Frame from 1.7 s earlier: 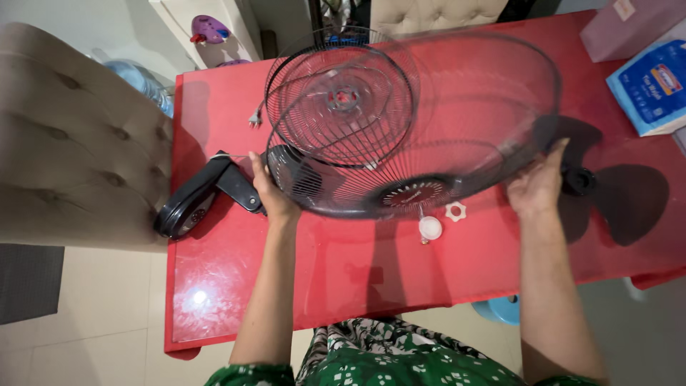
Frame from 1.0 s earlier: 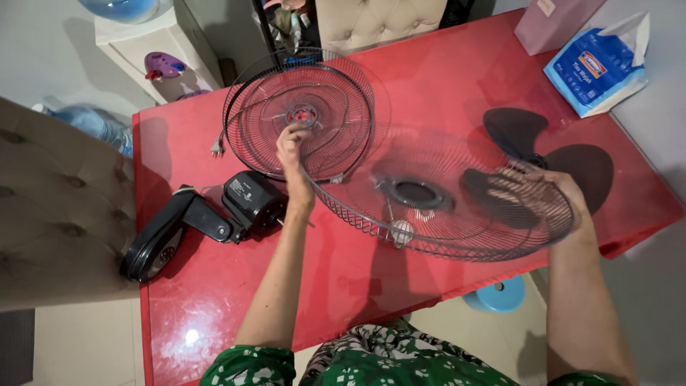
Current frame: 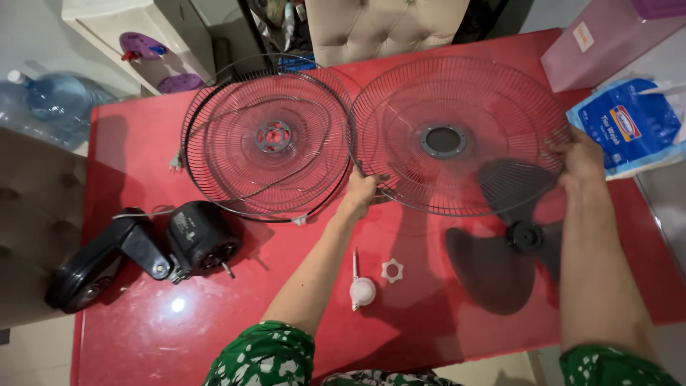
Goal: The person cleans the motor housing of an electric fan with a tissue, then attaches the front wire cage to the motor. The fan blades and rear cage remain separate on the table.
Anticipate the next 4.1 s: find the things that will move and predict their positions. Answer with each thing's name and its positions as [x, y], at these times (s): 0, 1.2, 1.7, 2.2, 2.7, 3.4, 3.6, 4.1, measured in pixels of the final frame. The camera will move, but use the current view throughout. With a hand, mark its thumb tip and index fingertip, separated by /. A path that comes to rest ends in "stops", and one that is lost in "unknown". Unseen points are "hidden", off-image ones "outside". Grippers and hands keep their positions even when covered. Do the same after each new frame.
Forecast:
wire fan cage with solid hub: [452, 137] [434, 119] [444, 114] stops
round white blade cap: [362, 291] [362, 291] [362, 291] [361, 299] [352, 233] [355, 210] [352, 197] [352, 197]
white star-shaped nut: [392, 270] [392, 270] [392, 270] [389, 277] [383, 221] [378, 206] [375, 193] [375, 193]
left hand: [379, 179]/[370, 160] [388, 155]/[372, 149] [369, 224]/[352, 195] [358, 319]/[360, 284] [355, 245]/[341, 216] [361, 226]/[340, 194] [341, 243]/[326, 218] [315, 288]/[300, 267]
right hand: [554, 145]/[554, 120] [519, 114]/[521, 97] [474, 151]/[481, 134] [388, 300]/[376, 259] [375, 230]/[379, 211] [366, 217]/[380, 191] [362, 248]/[373, 244] [347, 292]/[357, 292]

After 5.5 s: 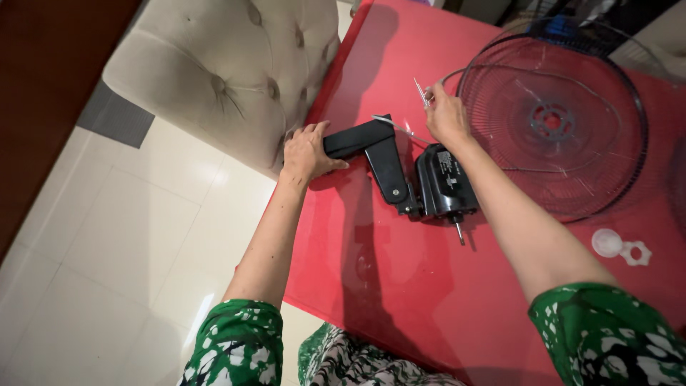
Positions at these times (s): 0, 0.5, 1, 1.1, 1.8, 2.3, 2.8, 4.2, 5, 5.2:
wire fan cage with open hub: [553, 120] [553, 120] [553, 120] [553, 120] [553, 120] [552, 129] [549, 130] [554, 124] [544, 135] [546, 136]
black cage rim ring: [550, 129] [550, 129] [550, 129] [550, 129] [550, 129] [550, 129] [521, 131] [555, 126] [550, 135] [551, 136]
black fan motor with base: [391, 172] [386, 180] [387, 214] [388, 216] [400, 230] stops
clear tester screwdriver: [422, 94] [396, 99] [408, 118] stops
grey power cord with plug: [536, 169] [536, 169] [536, 169] [536, 169] [536, 169] [536, 169] [536, 169] [359, 98] [359, 133] [418, 156]
left hand: [343, 169]/[325, 122] [339, 181]/[320, 159] [338, 237]/[316, 225] [343, 248]/[320, 237] [383, 245]/[342, 194] [421, 156]/[405, 142] [438, 150]/[432, 140] [282, 129]/[285, 136] [406, 147]/[414, 136] [435, 156]/[437, 146]
right hand: [427, 106]/[429, 91] [404, 111]/[399, 109] [414, 134]/[416, 123] [437, 147]/[440, 137] [554, 204]/[600, 215] [641, 208]/[608, 197] [578, 215]/[589, 204] [606, 212]/[594, 211] [607, 214]/[595, 216] [606, 217]/[592, 216]

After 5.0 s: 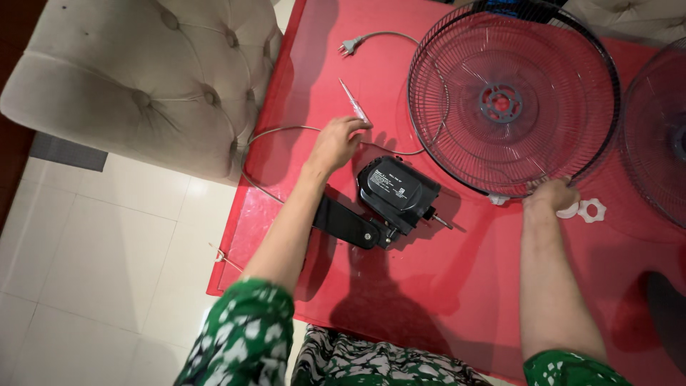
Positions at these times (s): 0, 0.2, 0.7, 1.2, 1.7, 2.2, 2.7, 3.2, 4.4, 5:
black cage rim ring: [512, 101] [513, 102] [508, 106] [501, 104] [494, 106] [504, 107] [524, 111] stops
grey power cord with plug: [311, 129] [378, 143] [381, 149] [351, 121] [318, 108] [291, 133] [312, 143] [357, 156] [350, 82] [350, 82]
left hand: [362, 137]/[368, 124] [394, 142]/[397, 130] [397, 153]/[395, 142] [362, 115]/[356, 113] [327, 85]/[322, 85] [276, 143]/[265, 152] [310, 165]/[303, 159] [344, 173]/[334, 157] [439, 263]/[436, 231] [558, 315]/[572, 287]
right hand: [571, 176]/[560, 179] [570, 180]/[558, 179] [561, 172]/[588, 186] [442, 178]/[443, 152] [442, 184]/[446, 165] [453, 190]/[449, 169] [458, 205]/[454, 172] [464, 226]/[474, 185] [491, 272]/[508, 239] [603, 312]/[623, 293]

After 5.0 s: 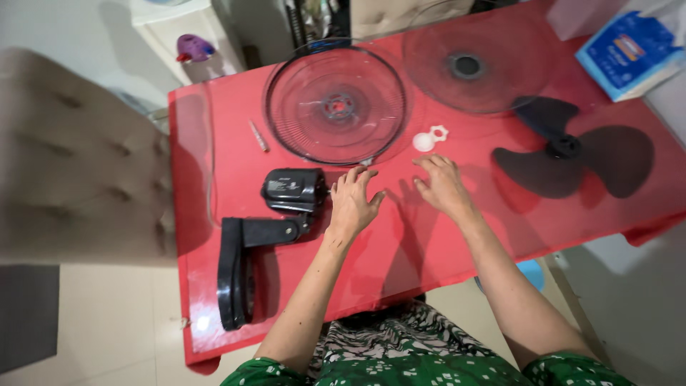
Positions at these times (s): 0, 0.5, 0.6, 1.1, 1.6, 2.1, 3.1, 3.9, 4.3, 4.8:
blue tissue pack: [627, 54] [627, 54] [627, 54] [627, 54] [639, 56] [675, 40] [650, 49] [644, 52] [644, 52] hidden
white tissue: hidden hidden hidden [670, 31] [670, 31] [643, 40] [557, 83] [543, 120] [489, 142] [416, 158]
left hand: [382, 197]/[374, 173] [490, 155]/[486, 129] [517, 149]/[515, 122] [618, 112]/[621, 86] [641, 91]/[646, 65] [651, 16]/[637, 37] [578, 65]/[579, 67] [549, 80]/[581, 86] [513, 117]/[505, 118] [414, 204]/[393, 182]
right hand: [417, 181]/[416, 162] [522, 141]/[525, 122] [552, 129]/[556, 111] [647, 89]/[659, 71] [637, 72]/[666, 48] [668, 55]/[670, 41] outside [572, 78]/[562, 82] [492, 112]/[495, 134] [416, 132]/[409, 147]

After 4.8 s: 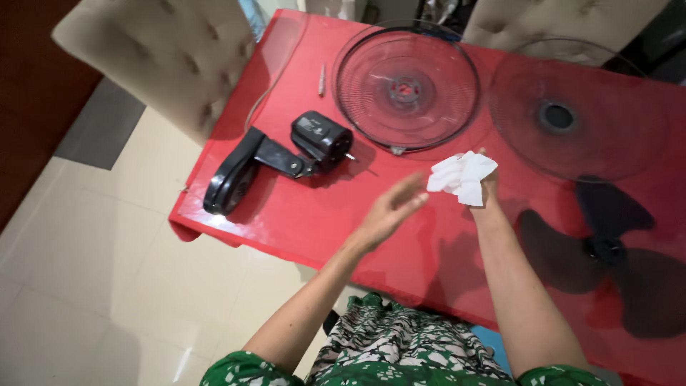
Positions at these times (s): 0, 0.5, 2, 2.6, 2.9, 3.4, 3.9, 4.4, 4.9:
black fan motor with base: [279, 158] [279, 158] [297, 133] [261, 100] [260, 102] [259, 109] [277, 112] [275, 124] [278, 113]
white tissue: [462, 177] [383, 185] [345, 151] [334, 103] [318, 56] [290, 95] [361, 93] [256, 68] [340, 129]
left hand: [420, 202]/[417, 177] [297, 189]/[282, 141] [276, 73]/[288, 86] [204, 52]/[222, 27] [215, 68]/[221, 31] [225, 81]/[233, 43] [215, 65]/[242, 60] [214, 79]/[242, 72] [194, 73]/[227, 64]
right hand: [474, 149]/[459, 160] [363, 173]/[358, 175] [334, 125]/[337, 123] [303, 72]/[299, 69] [268, 15]/[270, 4] [251, 54]/[259, 46] [322, 72]/[323, 70] [219, 87]/[212, 50] [319, 111]/[319, 107]

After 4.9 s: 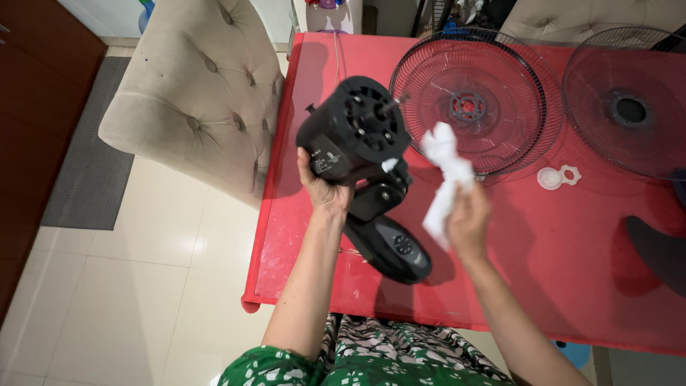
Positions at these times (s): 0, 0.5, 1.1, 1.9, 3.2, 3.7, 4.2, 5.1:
black fan motor with base: [362, 166] [348, 145] [349, 169] [345, 193] [354, 188] [351, 189] [355, 198] [347, 191]
white tissue: [446, 180] [385, 229] [402, 219] [405, 210] [414, 203] [401, 200] [339, 168] [345, 169]
left hand: [299, 152]/[324, 131] [280, 144]/[303, 120] [302, 175]/[317, 153] [328, 222]/[306, 165] [340, 223]/[311, 164] [338, 222]/[309, 163] [342, 227]/[315, 170] [339, 226]/[306, 171]
right hand: [464, 181]/[455, 174] [372, 232]/[383, 199] [399, 244]/[398, 191] [406, 240]/[398, 190] [425, 196]/[422, 196] [398, 189]/[389, 184] [342, 162]/[330, 164] [333, 155]/[332, 176]

